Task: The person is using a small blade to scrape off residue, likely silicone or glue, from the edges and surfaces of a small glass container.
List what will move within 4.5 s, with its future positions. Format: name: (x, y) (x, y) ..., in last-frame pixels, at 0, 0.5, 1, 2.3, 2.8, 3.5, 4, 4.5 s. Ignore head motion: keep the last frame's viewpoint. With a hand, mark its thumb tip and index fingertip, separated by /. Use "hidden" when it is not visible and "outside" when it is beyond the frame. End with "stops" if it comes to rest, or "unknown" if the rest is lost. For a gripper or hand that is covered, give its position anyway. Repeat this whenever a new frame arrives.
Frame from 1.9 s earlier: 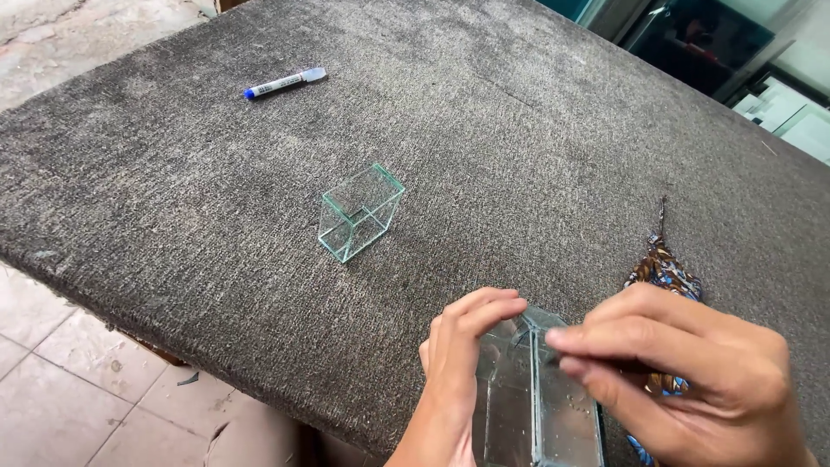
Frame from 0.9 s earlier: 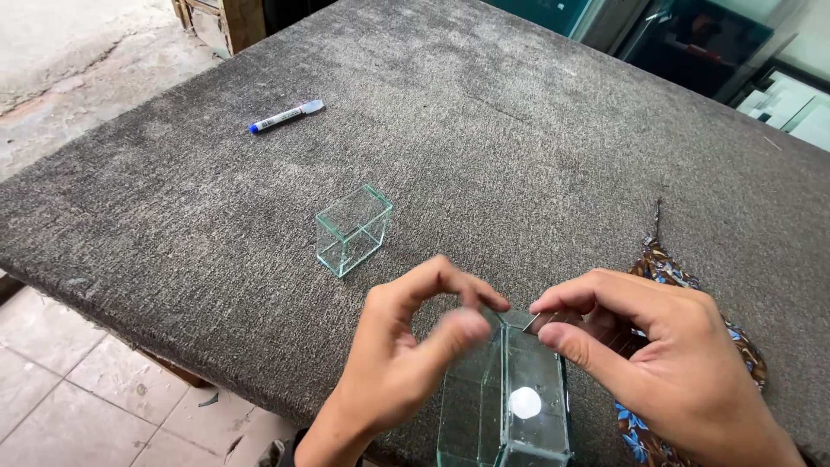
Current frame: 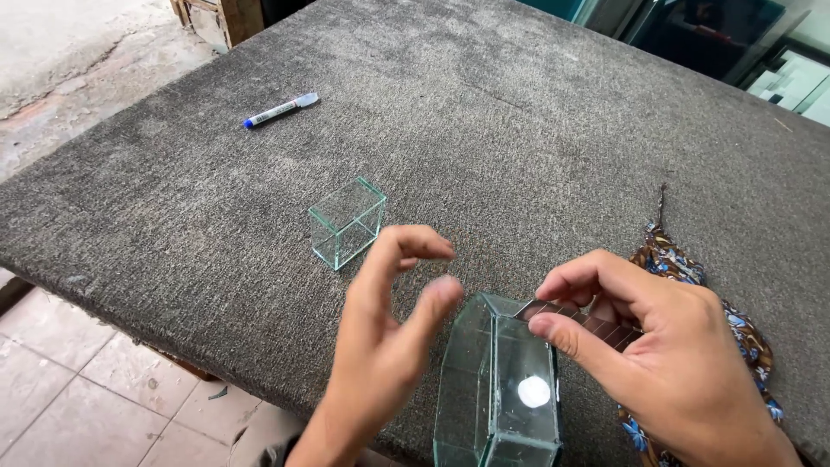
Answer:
octagonal glass container: (499, 387) (490, 391) stops
small metal blade: (568, 320) (530, 377) (518, 404) hidden hidden hidden (509, 397) (540, 378)
left hand: (455, 279)/(453, 257) (457, 459)/(484, 306) outside/(486, 309) (469, 466)/(483, 311) outside/(483, 311) outside/(481, 310) outside/(481, 310) outside/(503, 378)
right hand: (534, 327)/(541, 314) (526, 376)/(518, 361) (520, 401)/(521, 386) (521, 410)/(514, 396) (527, 385)/(525, 373) (519, 415)/(515, 395) (520, 405)/(518, 387) (542, 369)/(538, 363)

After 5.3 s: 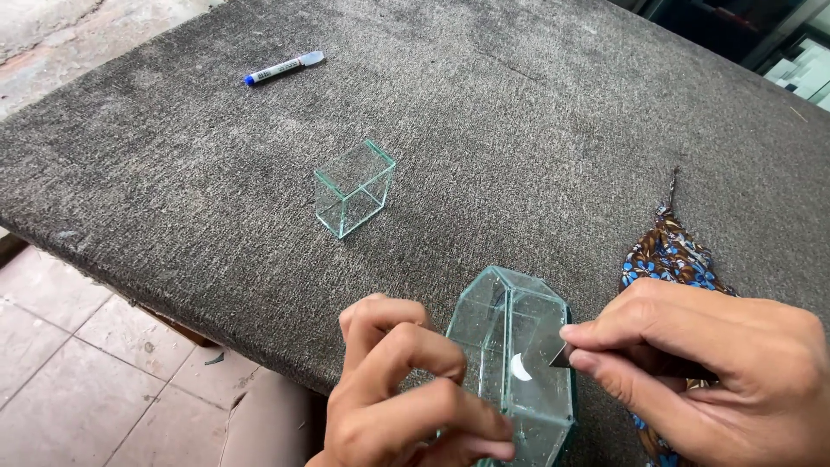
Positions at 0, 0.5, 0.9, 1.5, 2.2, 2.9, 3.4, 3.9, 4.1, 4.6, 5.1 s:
octagonal glass container: (510, 370) (504, 367) (504, 368) (503, 366) (512, 373) (503, 377) (503, 377) (497, 365) stops
small metal blade: (571, 357) (537, 384) (529, 387) (527, 392) (544, 368) (546, 372) (549, 336) (533, 350) (530, 354) (529, 367) (527, 363)
left hand: (509, 451)/(505, 421) (514, 422)/(485, 397) (515, 410)/(481, 404) (513, 409)/(484, 404) (505, 360)/(498, 414) (403, 328)/(383, 308) (533, 463)/(471, 372) (488, 438)/(493, 361) (440, 429)/(493, 362) (435, 435)/(495, 363) (449, 438)/(495, 364)
right hand: (572, 357)/(571, 339) (538, 379)/(537, 363) (542, 386)/(530, 365) (525, 387)/(529, 370) (555, 370)/(547, 354) (558, 378)/(550, 360) (560, 339)/(538, 316) (554, 348)/(529, 329) (548, 352)/(529, 330) (550, 361)/(527, 344) (545, 353)/(524, 340)

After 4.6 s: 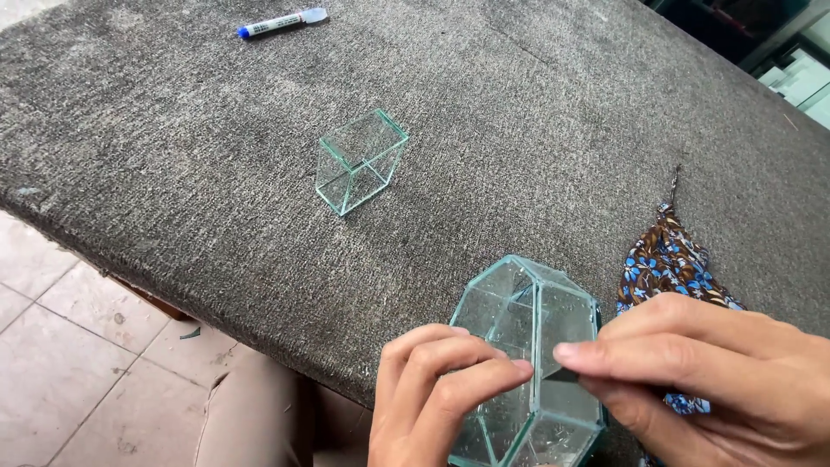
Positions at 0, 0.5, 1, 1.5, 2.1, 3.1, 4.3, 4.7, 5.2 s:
octagonal glass container: (527, 365) (529, 368) (532, 373) (536, 378) (536, 378) (531, 368) stops
small metal blade: (565, 374) (566, 370) (607, 320) (627, 317) (647, 330) (565, 347) (560, 343) (564, 343) (564, 333)
left hand: (499, 464)/(532, 368) (511, 466)/(532, 370) (585, 450)/(549, 391) (493, 350)/(469, 374) (568, 301)/(543, 293) (528, 448)/(534, 267) (539, 456)/(532, 266) (543, 461)/(535, 268) (547, 461)/(536, 267)
right hand: (588, 368)/(566, 348) (587, 360)/(564, 344) (623, 314)/(604, 298) (642, 309)/(625, 294) (663, 318)/(641, 303) (591, 345)/(558, 325) (584, 344)/(568, 324) stops

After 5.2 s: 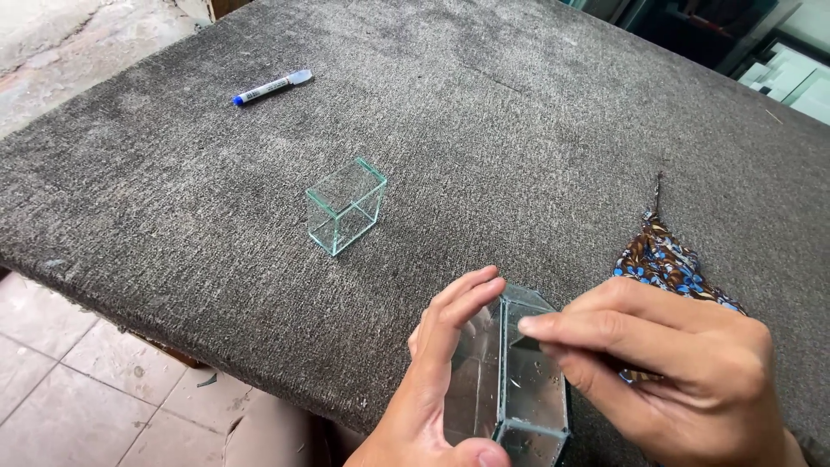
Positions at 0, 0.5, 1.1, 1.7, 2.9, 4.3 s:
octagonal glass container: (506, 383) (509, 381) (504, 389) (504, 389) (504, 389) (493, 405)
small metal blade: (529, 344) (566, 306) (630, 284) (629, 287) (653, 296) (536, 374)
left hand: (497, 455)/(501, 286) (514, 455)/(517, 317) (491, 363)/(487, 351) outside (506, 454)/(474, 393) (469, 447)/(482, 350)
right hand: (550, 349)/(531, 334) (578, 302)/(563, 299) (645, 277)/(626, 272) (635, 281)/(616, 276) (674, 290)/(645, 276) (564, 384)/(528, 355)

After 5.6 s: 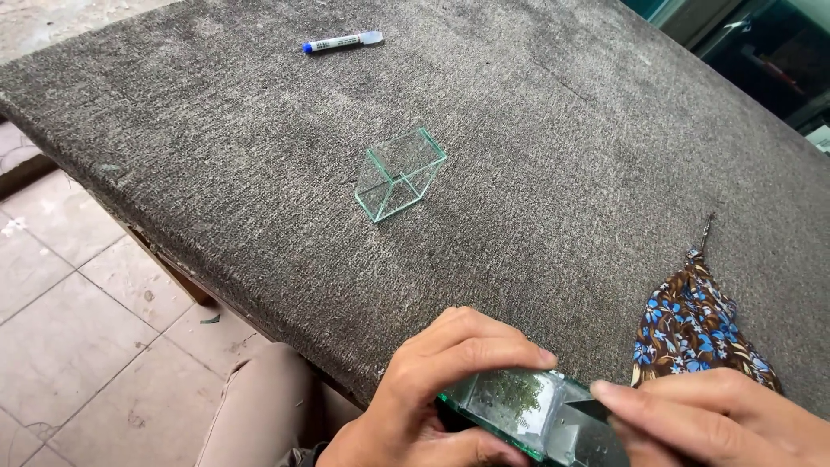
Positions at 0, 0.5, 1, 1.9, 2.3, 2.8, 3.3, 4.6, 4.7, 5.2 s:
octagonal glass container: (538, 418) (538, 418) (537, 420) (535, 414) (533, 418) (533, 422) (538, 424) (565, 397) stops
small metal blade: (593, 409) (591, 392) (588, 395) (579, 424) (566, 436) (582, 425) (588, 397) (637, 372) stops
left hand: (522, 455)/(543, 360) (529, 460)/(545, 356) (528, 461)/(544, 358) (524, 458)/(542, 354) (521, 462)/(539, 357) outside/(541, 359) outside/(541, 359) (488, 341)/(465, 341) (510, 355)/(462, 370) (519, 326)/(489, 327)
right hand: outside/(603, 391) (636, 448)/(595, 378) (631, 438)/(589, 379) outside/(580, 418) outside/(579, 442) outside/(587, 406) (626, 428)/(595, 379) (664, 374)/(639, 360) stops

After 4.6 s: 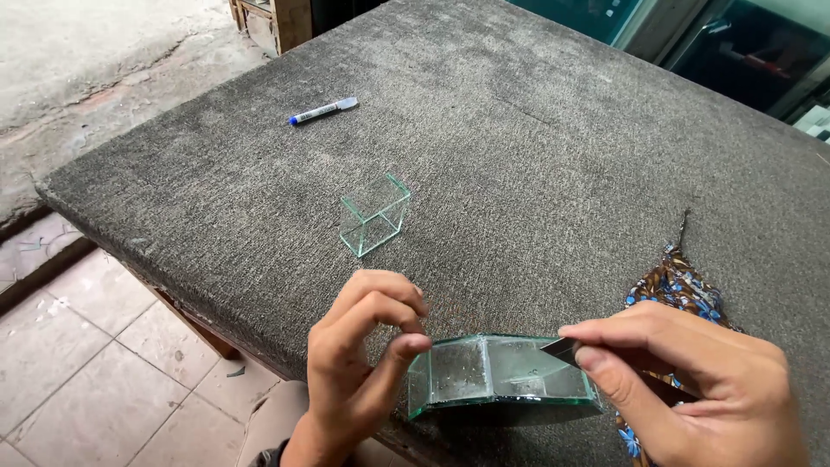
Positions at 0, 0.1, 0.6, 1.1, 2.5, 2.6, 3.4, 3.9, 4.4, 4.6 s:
octagonal glass container: (501, 376) (501, 376) (501, 376) (501, 376) (533, 407) (539, 410) outside (521, 411) (449, 389) (439, 393)
small metal blade: (565, 350) (565, 350) (563, 349) (560, 348) (575, 337) (574, 334) (823, 283) outside (517, 398) (530, 410)
left hand: (424, 334)/(416, 339) (427, 337)/(416, 363) (447, 319)/(437, 327) (487, 259)/(442, 301) (543, 441)/(502, 372) outside/(502, 386) outside/(650, 443) (496, 445)/(492, 341) (435, 425)/(461, 341) (416, 426)/(453, 340)
right hand: (585, 349)/(566, 340) (584, 348)/(567, 341) (582, 345)/(562, 339) (579, 344)/(559, 335) (593, 329)/(575, 329) (592, 326)/(574, 326) outside/(816, 251) outside/(611, 456) (537, 408)/(529, 384) (555, 426)/(552, 398)

